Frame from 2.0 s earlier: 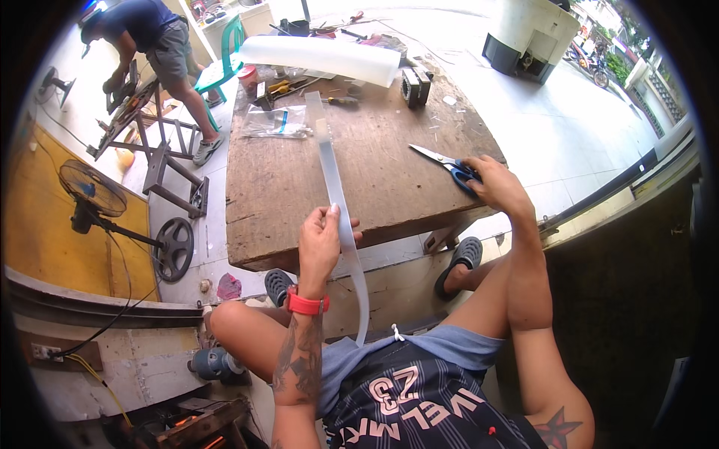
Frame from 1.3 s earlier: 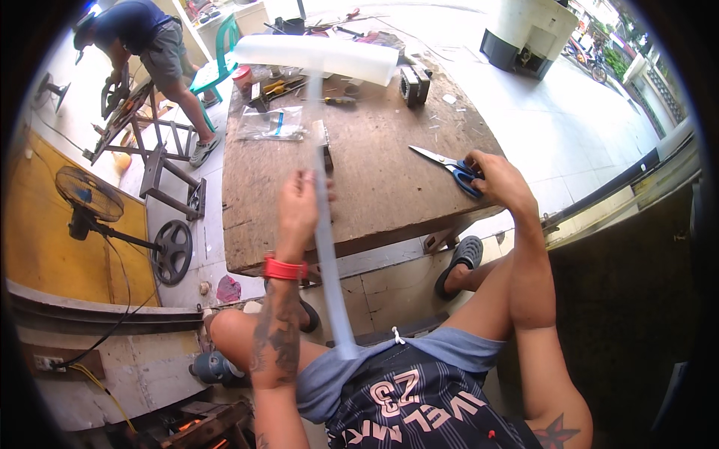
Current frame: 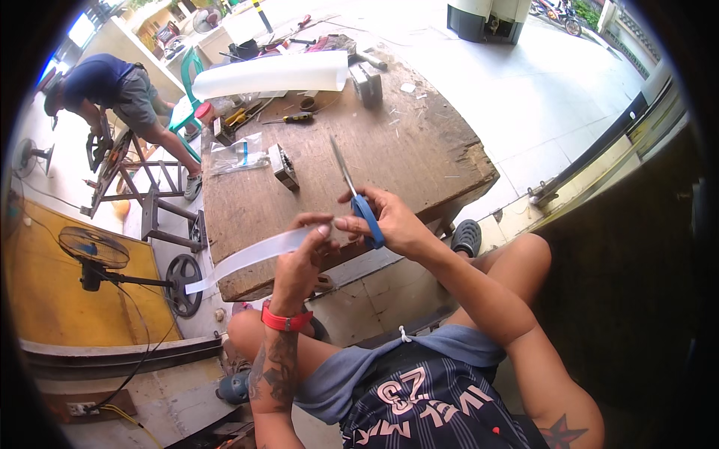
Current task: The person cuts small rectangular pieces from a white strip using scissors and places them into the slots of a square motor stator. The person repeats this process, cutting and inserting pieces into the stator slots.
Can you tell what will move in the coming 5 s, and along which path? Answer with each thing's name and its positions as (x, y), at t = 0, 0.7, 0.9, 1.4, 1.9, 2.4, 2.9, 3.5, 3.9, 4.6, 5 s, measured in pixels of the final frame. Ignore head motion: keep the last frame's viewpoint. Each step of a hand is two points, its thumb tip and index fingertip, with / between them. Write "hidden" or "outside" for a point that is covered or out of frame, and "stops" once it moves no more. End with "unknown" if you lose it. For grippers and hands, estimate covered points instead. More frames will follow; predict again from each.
long white plastic strip: (258, 251) (257, 261) (262, 259) (268, 259) (261, 264) (259, 267) (263, 265) (262, 266) (257, 266) (260, 266) (249, 275)
blue-handled scissors: (355, 198) (369, 254) (369, 257) (367, 257) stops
left hand: (315, 226)/(318, 211) (303, 221)/(301, 213) (308, 221)/(304, 214) (313, 220)/(310, 214) (316, 222)/(312, 215) (311, 222)/(306, 213) (315, 222)/(312, 213) (315, 222)/(312, 213) (302, 221)/(297, 214) (313, 222)/(307, 214) (294, 222)/(293, 214)
right hand: (339, 223)/(342, 200) (354, 276)/(364, 257) (355, 278)/(364, 260) (350, 277)/(364, 261) (349, 273)/(362, 258) (349, 281)/(363, 261) (349, 278)/(363, 260) stops

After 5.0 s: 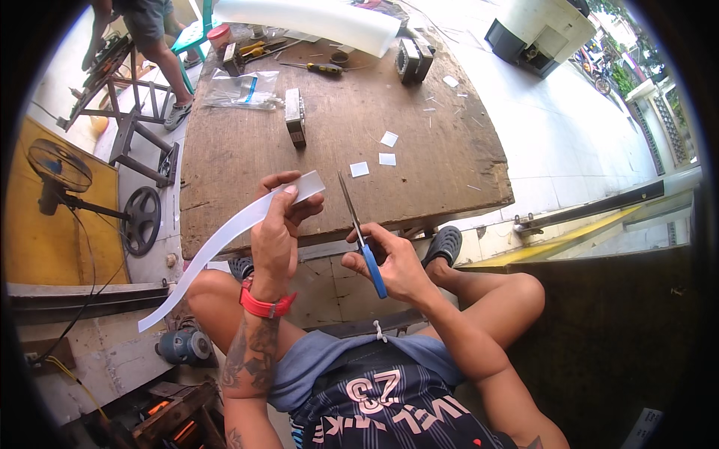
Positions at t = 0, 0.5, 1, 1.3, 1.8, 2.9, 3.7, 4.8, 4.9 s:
long white plastic strip: (222, 236) (230, 232) (235, 232) (222, 232) (225, 236) (215, 240) (205, 238) (221, 210) (222, 208)
blue-handled scissors: (361, 239) (358, 243) (357, 238) (359, 242) (355, 243) (354, 243) (383, 222) (472, 160) (472, 160)
square metal motor stator: (295, 118) (295, 118) (295, 118) (295, 118) (295, 118) (295, 118) (295, 118) (294, 177) (296, 177)
small white plastic piece: (386, 159) (386, 159) (386, 159) (386, 159) (386, 159) (386, 159) (386, 159) (373, 194) (364, 187)
left hand: (294, 185)/(292, 175) (313, 190)/(307, 177) (315, 192)/(306, 179) (296, 186)/(291, 175) (312, 192)/(306, 180) (308, 190)/(300, 178) (285, 178)/(289, 170) (242, 138)/(285, 133) (244, 143)/(286, 138)
right hand: (340, 262)/(354, 243) (337, 264)/(351, 244) (336, 261)/(352, 246) (339, 265)/(354, 242) (335, 265)/(351, 244) (335, 266)/(349, 245) (369, 242)/(387, 211) (381, 204)/(380, 188) (373, 200)/(371, 181)

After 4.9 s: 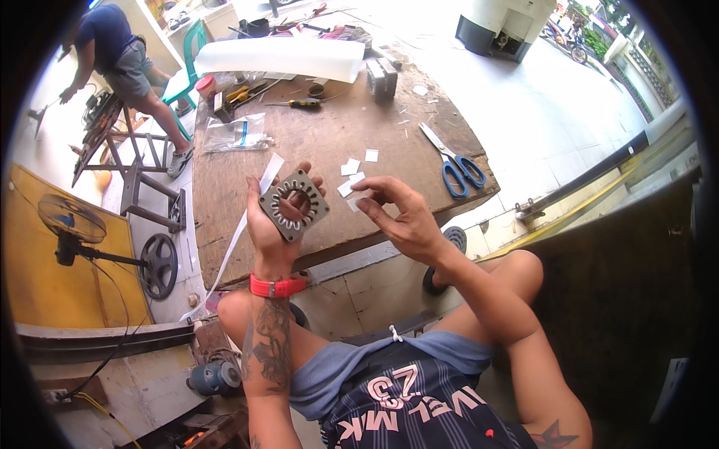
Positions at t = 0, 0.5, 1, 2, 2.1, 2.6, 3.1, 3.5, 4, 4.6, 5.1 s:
long white plastic strip: (235, 240) (238, 266) (233, 272) (233, 264) (235, 262) (239, 273) (239, 275) (238, 277) (239, 272) (247, 267) (245, 265)
square metal motor stator: (294, 204) (302, 218) (295, 221) (283, 214) (284, 212) (297, 218) (294, 220) (287, 218) (285, 214) (285, 216) (282, 219)
small white plastic piece: (355, 203) (323, 211) (310, 215) hidden hidden hidden hidden hidden hidden hidden hidden
small white plastic piece: (372, 155) (372, 155) (372, 155) (370, 230) (357, 221) (328, 214) (315, 211) hidden hidden hidden hidden
small white plastic piece: (353, 165) (353, 165) (353, 165) (353, 165) (353, 165) (353, 165) (353, 165) (353, 165) (339, 183) (317, 211) (300, 207)
left hand: (245, 181)/(281, 171) (246, 197)/(282, 180) (240, 201)/(277, 183) (239, 201)/(272, 175) (242, 201)/(274, 176) (245, 205)/(275, 184) (241, 208)/(270, 186) (238, 209)/(265, 183) (250, 205)/(274, 179) (242, 210)/(265, 177) (239, 214)/(262, 178)
right hand: (363, 213)/(358, 196) (336, 219)/(331, 203) (343, 223)/(321, 212) (378, 235)/(378, 224) (365, 231)/(363, 217) (335, 221)/(327, 203) (334, 223)/(318, 206) (338, 215)/(336, 197) (346, 167)/(353, 157) (323, 217)/(315, 200) (317, 226)/(306, 208)

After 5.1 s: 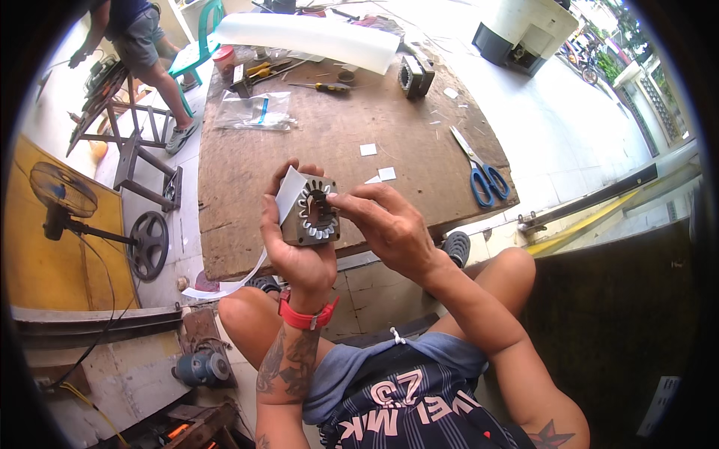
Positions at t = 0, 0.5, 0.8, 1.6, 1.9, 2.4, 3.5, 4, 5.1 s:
long white plastic strip: (262, 258) (242, 261) (238, 261) (245, 261) (247, 258) (220, 221) (250, 245) (243, 257) (231, 264)
square metal motor stator: (312, 210) (281, 198) (289, 196) (309, 211) (302, 208) (305, 200) (324, 207) (318, 207) (295, 216)
small white plastic piece: (373, 181) (373, 181) (369, 177) (323, 206) hidden hidden hidden hidden hidden
small white plastic piece: (368, 149) (368, 149) (368, 149) (368, 149) (368, 149) (368, 149) (368, 149) (368, 149) (360, 217)
small white plastic piece: (386, 174) (386, 174) (386, 174) (386, 174) (386, 174) (382, 175) (360, 199) (344, 200) hidden
left hand: (260, 199)/(290, 161) (244, 194)/(263, 159) (250, 191)/(272, 157) (255, 202)/(282, 168) (248, 201)/(270, 167) (271, 156)/(304, 164) (250, 191)/(286, 164) (243, 196)/(280, 168) (233, 198)/(276, 170)
right hand: (345, 221)/(338, 200) (380, 184)/(378, 167) (369, 185)/(370, 173) (340, 221)/(333, 205) (332, 230)/(332, 203) (392, 177)/(394, 164) (359, 209)/(358, 193) (346, 215)/(341, 198) (349, 217)/(349, 201)

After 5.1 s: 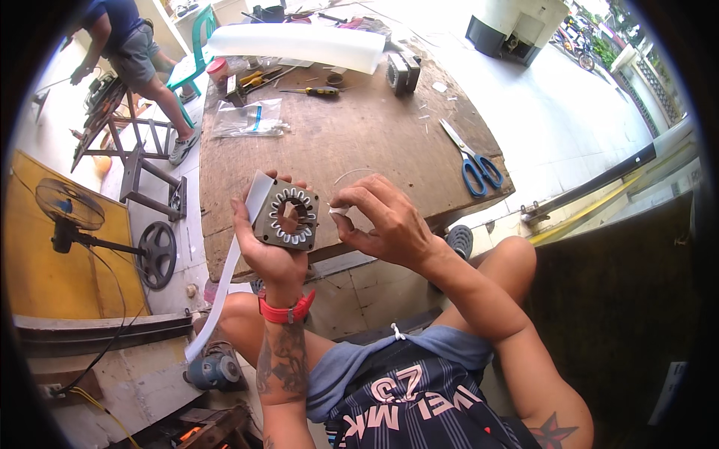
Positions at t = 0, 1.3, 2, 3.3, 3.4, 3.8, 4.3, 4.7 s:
long white plastic strip: (230, 264) (204, 236) (188, 267) (226, 259) (225, 258) (196, 258) (219, 290) (217, 286)
blue-handled scissors: (471, 157) (468, 156) (425, 191) (356, 237) (357, 235) (431, 146) (433, 136) (433, 136)
square metal motor stator: (289, 216) (281, 182) (277, 179) (277, 179) (277, 179) (277, 179) (278, 199) (274, 212)
small white plastic piece: hidden hidden hidden hidden (339, 169) (382, 145) (372, 144) (362, 143)
left hand: (230, 202)/(270, 173) (249, 156)/(274, 148) (269, 198)/(267, 181) (309, 198)/(303, 184) (311, 199)/(305, 185) (228, 151)/(250, 135) (246, 172)/(271, 174) (230, 193)/(255, 186)
right hand: (340, 214)/(337, 198) (470, 176)/(474, 166) (411, 210)/(409, 183) (339, 258)/(351, 242) (340, 255)/(352, 242) (432, 166)/(440, 137) (378, 147)/(389, 139) (360, 152)/(360, 142)

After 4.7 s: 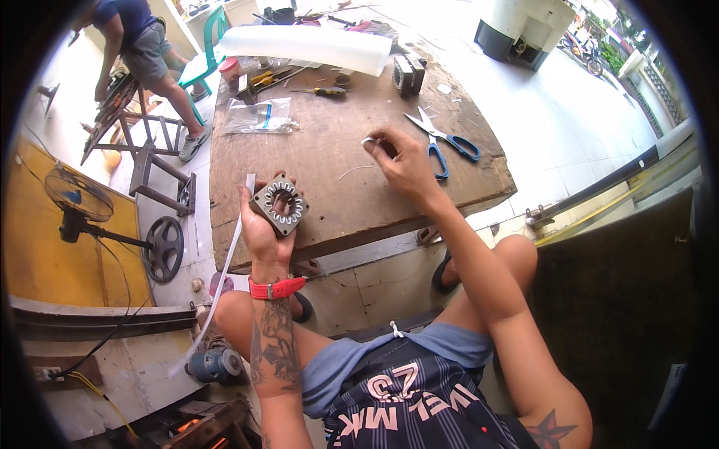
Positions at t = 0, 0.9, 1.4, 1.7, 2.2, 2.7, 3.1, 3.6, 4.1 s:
long white plastic strip: (222, 275) (242, 275) (238, 269) (223, 266) (252, 266) (222, 281) (190, 166) (183, 64) (295, 57)
square metal motor stator: (281, 204) (299, 212) (294, 210) (321, 222) (341, 178) (384, 79) stops
square metal motor stator: (246, 90) (246, 90) (246, 90) (246, 90) (246, 90) (246, 90) (246, 90) (272, 93) hidden
small white plastic piece: (367, 141) (316, 202) hidden hidden hidden hidden hidden hidden hidden
left hand: (239, 186)/(263, 180) (253, 188)/(284, 187) (249, 189)/(275, 184) (280, 185)/(319, 182) (284, 190)/(321, 178) (239, 187)/(276, 169) (207, 78)/(214, 87) (251, 67)/(251, 76) (286, 75)/(278, 87)
right hand: (365, 149)/(366, 141) (341, 214)/(321, 201) (325, 239)/(319, 188) (332, 246)/(306, 190) (332, 219)/(344, 139) (385, 107)/(377, 63) (398, 102)/(398, 59) (433, 177)/(452, 155) (428, 173)/(446, 153)

